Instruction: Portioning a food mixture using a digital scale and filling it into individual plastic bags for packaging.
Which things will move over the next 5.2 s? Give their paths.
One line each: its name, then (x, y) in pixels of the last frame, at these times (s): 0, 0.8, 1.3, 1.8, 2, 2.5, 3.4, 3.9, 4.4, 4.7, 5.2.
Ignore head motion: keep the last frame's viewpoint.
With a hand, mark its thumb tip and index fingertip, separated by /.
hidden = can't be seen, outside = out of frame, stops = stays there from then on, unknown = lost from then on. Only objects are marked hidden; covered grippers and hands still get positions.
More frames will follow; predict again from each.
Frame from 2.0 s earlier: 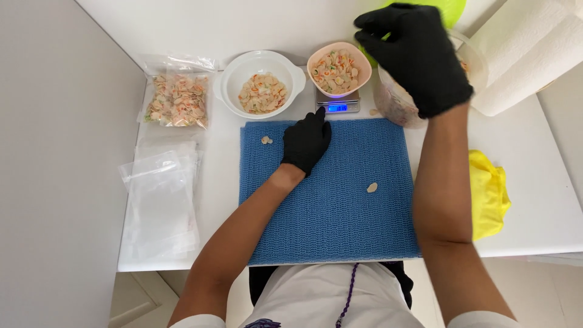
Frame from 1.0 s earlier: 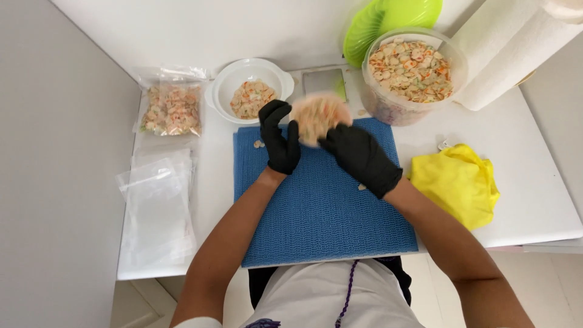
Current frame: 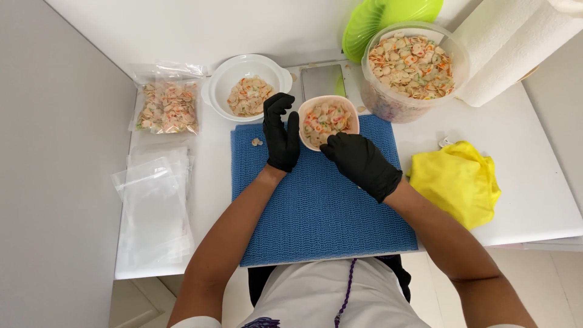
clear plastic zip bag: (153, 211) (153, 211) (159, 221) (160, 220) (161, 230) (303, 172) (276, 173) (278, 171) (274, 185) (276, 183) (282, 183)
left hand: (291, 110)/(292, 98) (210, 44)/(198, 48) (192, 174)/(155, 184) (179, 177)/(161, 180) (119, 190)/(129, 192) (318, 179)/(314, 155) (296, 168)/(317, 144) (290, 144)/(310, 138) (304, 171)/(318, 157) (309, 164)/(315, 152) (311, 166)/(319, 152)
right hand: (327, 156)/(326, 147) (338, 111)/(340, 103) (340, 112)/(347, 102) (342, 111)/(354, 99) (346, 110)/(347, 102) (329, 140)/(324, 132) (313, 150)/(312, 133) (315, 138)/(314, 133) (305, 169)/(310, 166) (304, 172)/(307, 167) (306, 159)/(307, 153)

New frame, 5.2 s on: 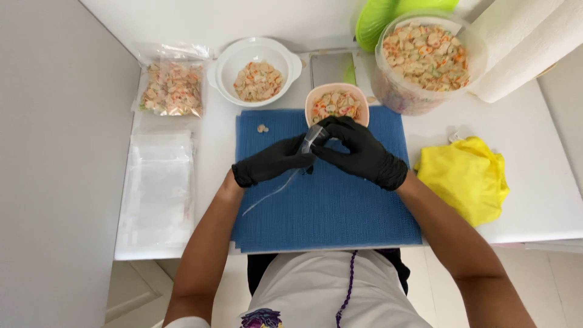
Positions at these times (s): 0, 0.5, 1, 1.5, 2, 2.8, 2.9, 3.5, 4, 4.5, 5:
pink bowl of food mixture: (336, 109) (336, 109) (336, 109) (336, 109) (336, 109) (336, 109) (336, 108) (327, 116) (326, 118) (312, 122) (311, 123)
clear plastic zip bag: (288, 169) (286, 169) (294, 163) (291, 159) (297, 162) (382, 109) (376, 105) (362, 101) (357, 107) (357, 111) (354, 114)
left hand: (317, 154)/(325, 141) (321, 165)/(321, 131) (314, 172)/(315, 131) (317, 168)/(316, 133) (324, 158)/(321, 125) (320, 144)/(323, 126) (314, 138)/(320, 130) (312, 133)/(312, 120) (305, 109)/(304, 89) (289, 113)/(289, 102) (311, 114)/(310, 112)
right hand: (312, 147)/(313, 140) (312, 163)/(320, 143) (320, 160)/(323, 149) (310, 165)/(306, 149) (333, 141)/(345, 106) (345, 109)/(367, 49) (340, 109)/(363, 50) (329, 107)/(352, 68) (329, 120)/(349, 69) (330, 126)/(342, 72) (321, 132)/(338, 82)

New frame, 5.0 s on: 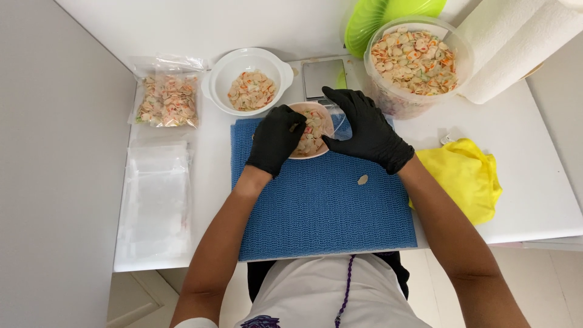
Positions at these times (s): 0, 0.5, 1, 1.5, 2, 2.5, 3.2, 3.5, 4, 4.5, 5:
left hand: (304, 122)/(303, 120) (308, 109)/(309, 106) (299, 127)/(294, 108) (277, 117)/(282, 108) (305, 108)/(302, 97) (298, 131)/(303, 124) (302, 126)/(303, 108) (300, 130)/(303, 122) (312, 109)/(314, 94) (309, 131)/(304, 121) (301, 108)/(298, 96)
right hand: (315, 139)/(329, 90) (318, 140)/(326, 89) (308, 133)/(324, 89) (309, 137)/(325, 87) (308, 140)/(321, 92) (311, 140)/(325, 90) (312, 126)/(333, 82) (305, 134)/(327, 88) (310, 137)/(324, 90) (304, 139)/(322, 90) (307, 142)/(321, 90)

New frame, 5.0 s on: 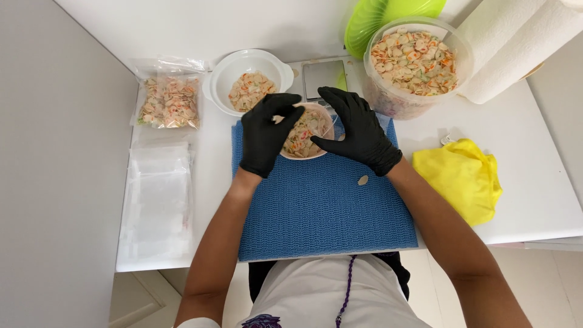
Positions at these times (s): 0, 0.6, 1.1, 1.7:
left hand: (301, 108)/(299, 97) (302, 128)/(304, 122) (308, 114)/(313, 102) (296, 128)/(301, 122)

